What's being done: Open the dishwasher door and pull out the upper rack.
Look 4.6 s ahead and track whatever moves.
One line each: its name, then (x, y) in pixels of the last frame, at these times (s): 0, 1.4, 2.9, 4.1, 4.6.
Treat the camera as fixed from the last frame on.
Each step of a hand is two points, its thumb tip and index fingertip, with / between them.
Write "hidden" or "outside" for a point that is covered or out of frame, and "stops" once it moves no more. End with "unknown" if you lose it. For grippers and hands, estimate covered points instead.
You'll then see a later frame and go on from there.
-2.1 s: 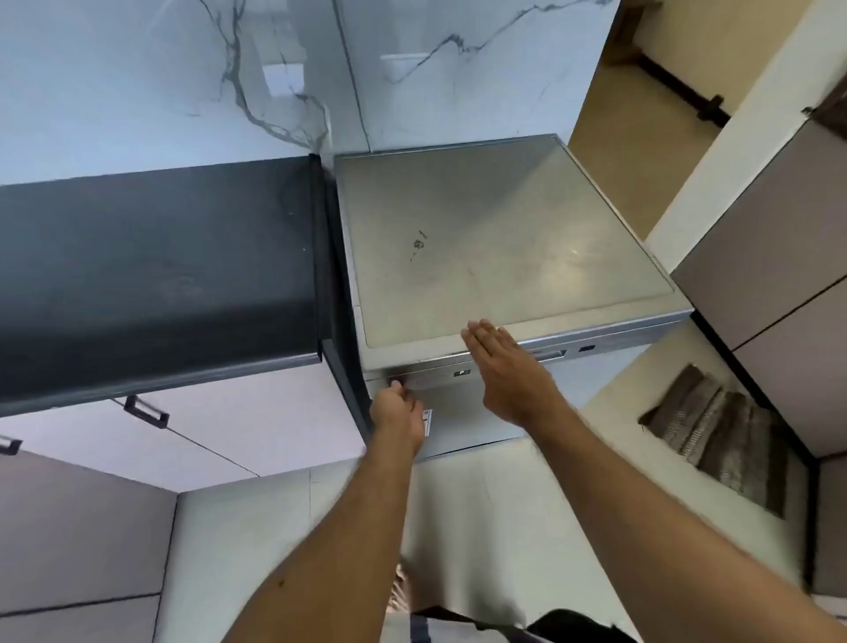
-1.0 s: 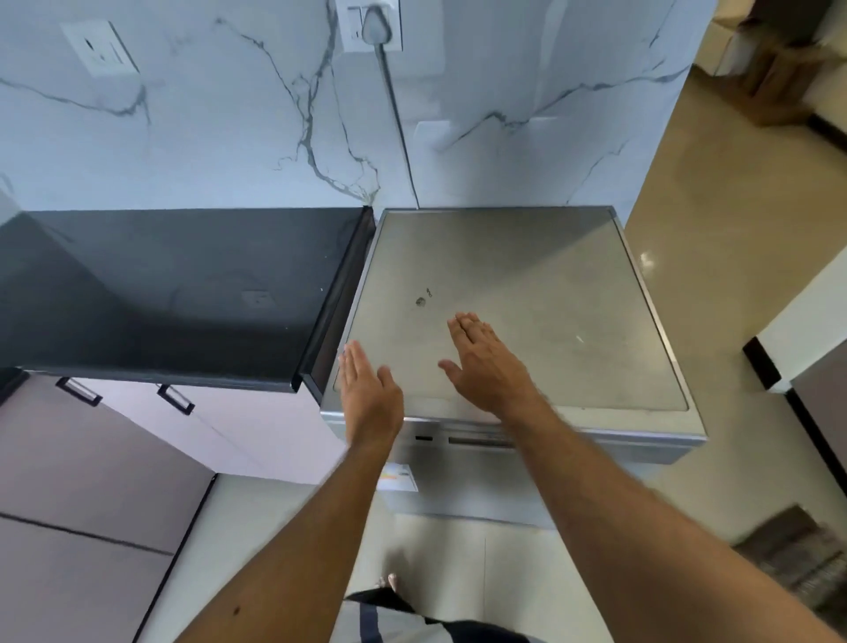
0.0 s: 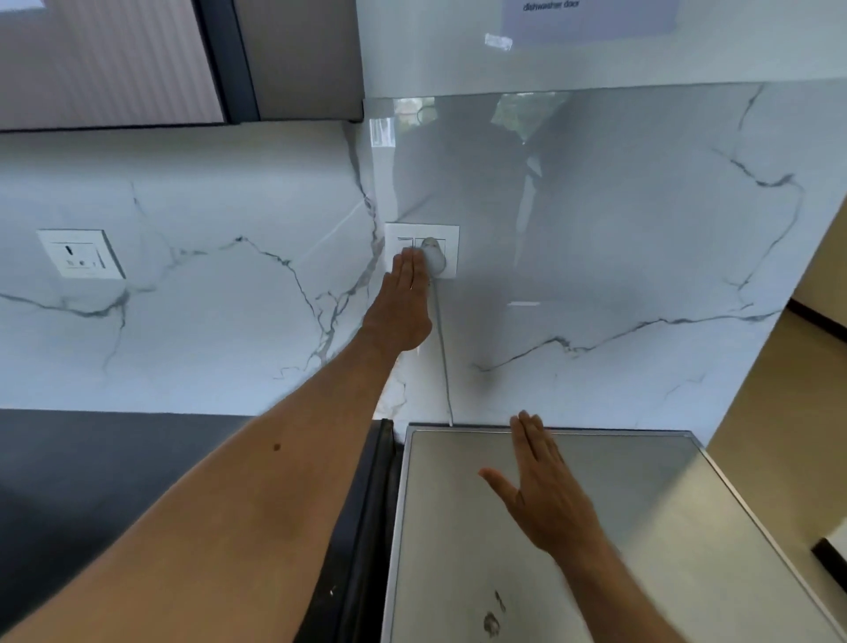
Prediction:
left hand: (415, 312)/(410, 254) outside/(518, 626) outside outside outside
right hand: (488, 471)/(520, 412) outside/(648, 609) outside outside outside

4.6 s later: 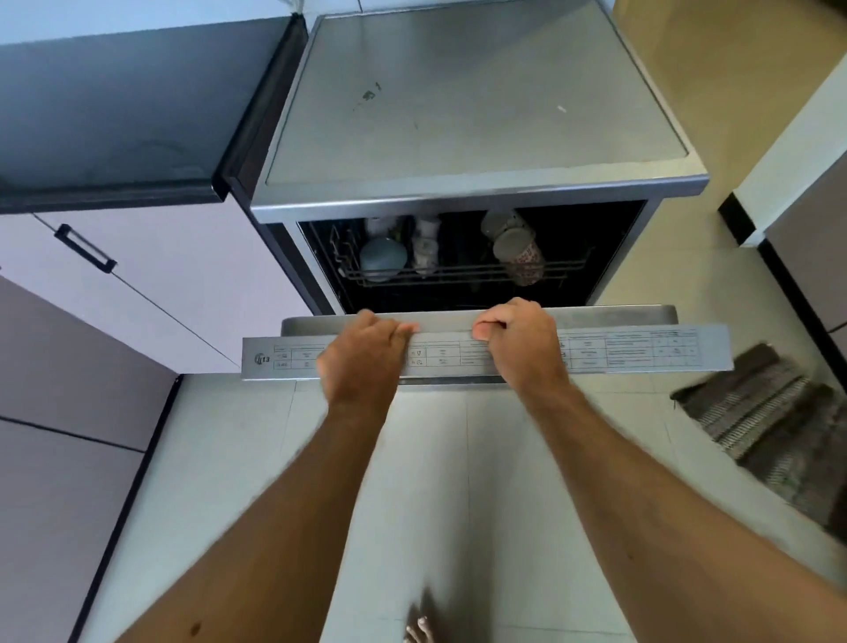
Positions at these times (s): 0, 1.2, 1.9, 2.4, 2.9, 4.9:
stainless steel dishwasher door: (470, 347) (471, 493) (469, 483) (469, 482) (465, 500) (465, 500)
grey wire upper dish rack: (457, 259) (457, 259) hidden hidden hidden (462, 277)
left hand: (405, 323)/(393, 336) (436, 612)/(419, 612) (442, 607)/(423, 613) (443, 607)/(426, 618) (422, 471)/(421, 467) (418, 341)/(426, 344)
right hand: (481, 322)/(472, 324) (499, 642)/(503, 640) outside outside (487, 508)/(486, 512) (505, 342)/(493, 336)

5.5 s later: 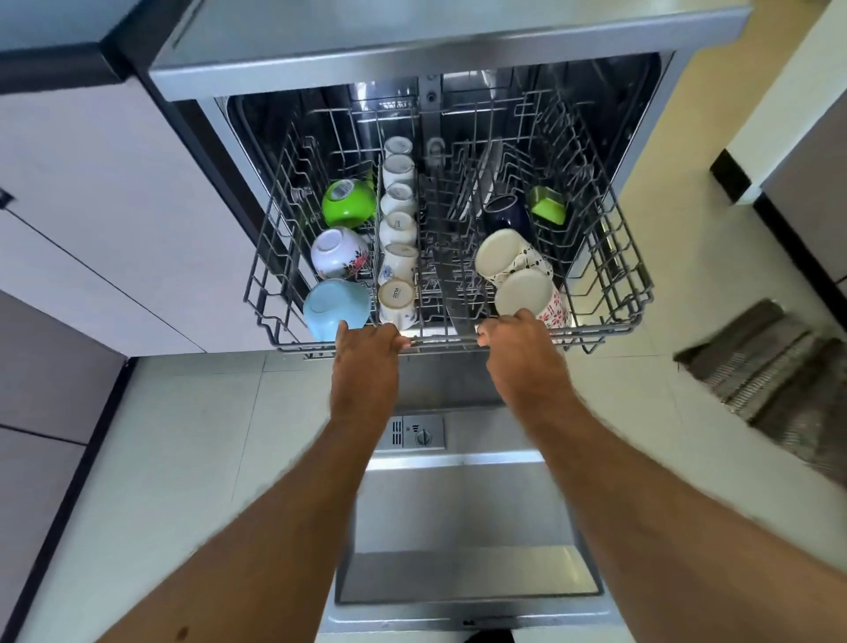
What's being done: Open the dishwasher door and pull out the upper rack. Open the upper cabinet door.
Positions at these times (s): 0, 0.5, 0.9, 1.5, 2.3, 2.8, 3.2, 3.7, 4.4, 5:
grey wire upper dish rack: (443, 239) (446, 265) (447, 301) (449, 321) (425, 123) stops
left hand: (390, 342)/(397, 349) (399, 390)/(397, 400) (400, 446)/(397, 457) (407, 489)/(402, 494) (231, 368)/(218, 298) unknown
right hand: (502, 333)/(485, 324) (495, 400)/(492, 385) (513, 460)/(506, 444) (525, 501)/(511, 482) (477, 268)/(469, 235) unknown

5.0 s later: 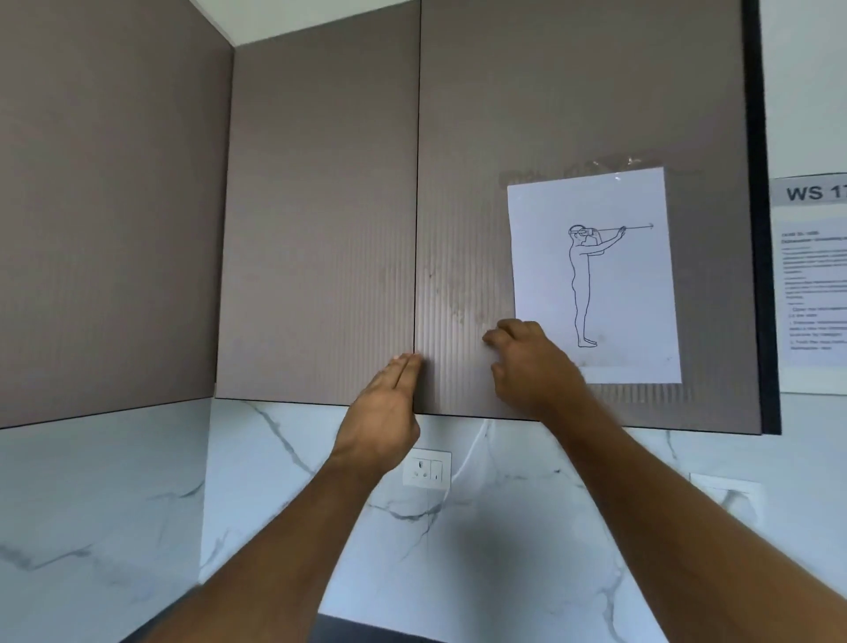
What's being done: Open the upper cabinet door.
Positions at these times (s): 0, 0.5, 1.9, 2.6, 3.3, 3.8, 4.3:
brown cabinet door with paper drawing: (589, 206) (563, 220) (711, 70) outside outside outside outside
left hand: (400, 400)/(413, 342) (429, 330)/(400, 302) (634, 257)/(564, 236) unknown
right hand: (501, 365)/(491, 336) (495, 325)/(486, 310) (601, 219)/(591, 139) unknown

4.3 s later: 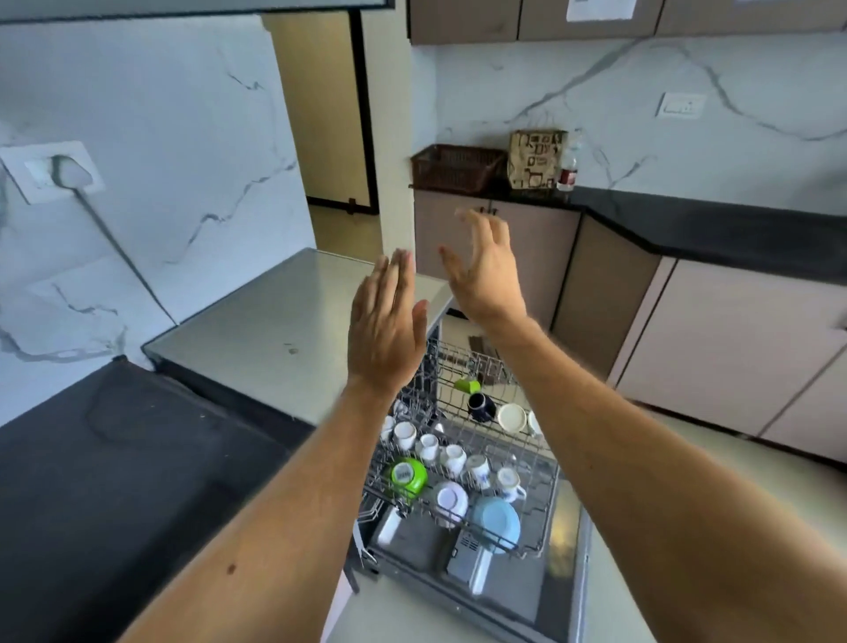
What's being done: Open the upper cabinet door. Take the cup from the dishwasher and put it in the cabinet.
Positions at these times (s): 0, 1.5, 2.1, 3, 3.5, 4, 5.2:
cream mug with dark lattice pattern: (511, 418) (511, 418) (517, 419) (520, 409) (510, 403) (365, 387) outside
white mug with red flowers: (535, 423) (535, 423) (542, 422) (564, 404) (569, 385) (426, 333) outside
left hand: (422, 302)/(403, 256) (511, 406)/(513, 372) (506, 433)/(530, 406) (535, 429)/(511, 395) (537, 418)/(493, 383) (404, 385)/(329, 378) unknown
right hand: (443, 248)/(462, 216) (551, 405)/(551, 383) (546, 450)/(542, 401) (547, 417)/(571, 393) (555, 406)/(575, 367) (424, 364)/(428, 304) outside

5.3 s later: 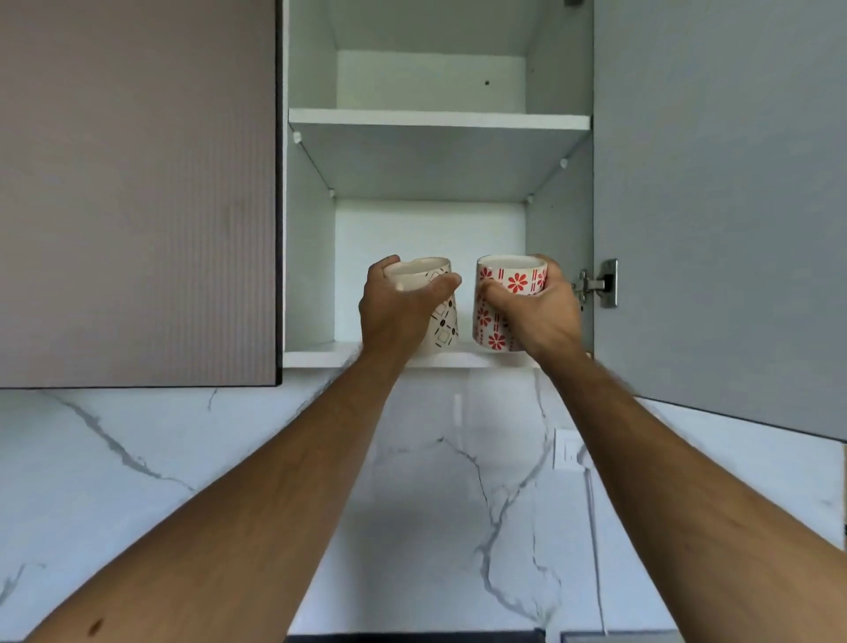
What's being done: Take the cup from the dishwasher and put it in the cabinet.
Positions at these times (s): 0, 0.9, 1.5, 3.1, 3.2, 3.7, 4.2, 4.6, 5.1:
cream mug with dark lattice pattern: (426, 305) (452, 300) (457, 320) (465, 318) (465, 318) (467, 318) (471, 318) stops
white mug with red flowers: (510, 302) (498, 289) (507, 314) stops
left hand: (457, 275)/(400, 257) (482, 278)/(450, 286) (488, 298)/(459, 306) (457, 323)/(456, 321) (460, 323)/(462, 324) (461, 328)/(460, 330) (458, 329)/(475, 328) (461, 328)/(478, 323) (456, 319)/(466, 318)
right hand: (484, 282)/(519, 264) (477, 269)/(503, 276) (487, 298)/(518, 302) (507, 310)/(521, 297) (500, 315)/(516, 309) (515, 330)/(519, 327) (511, 332)/(511, 334) (504, 337)/(508, 332) (516, 331)/(512, 325)

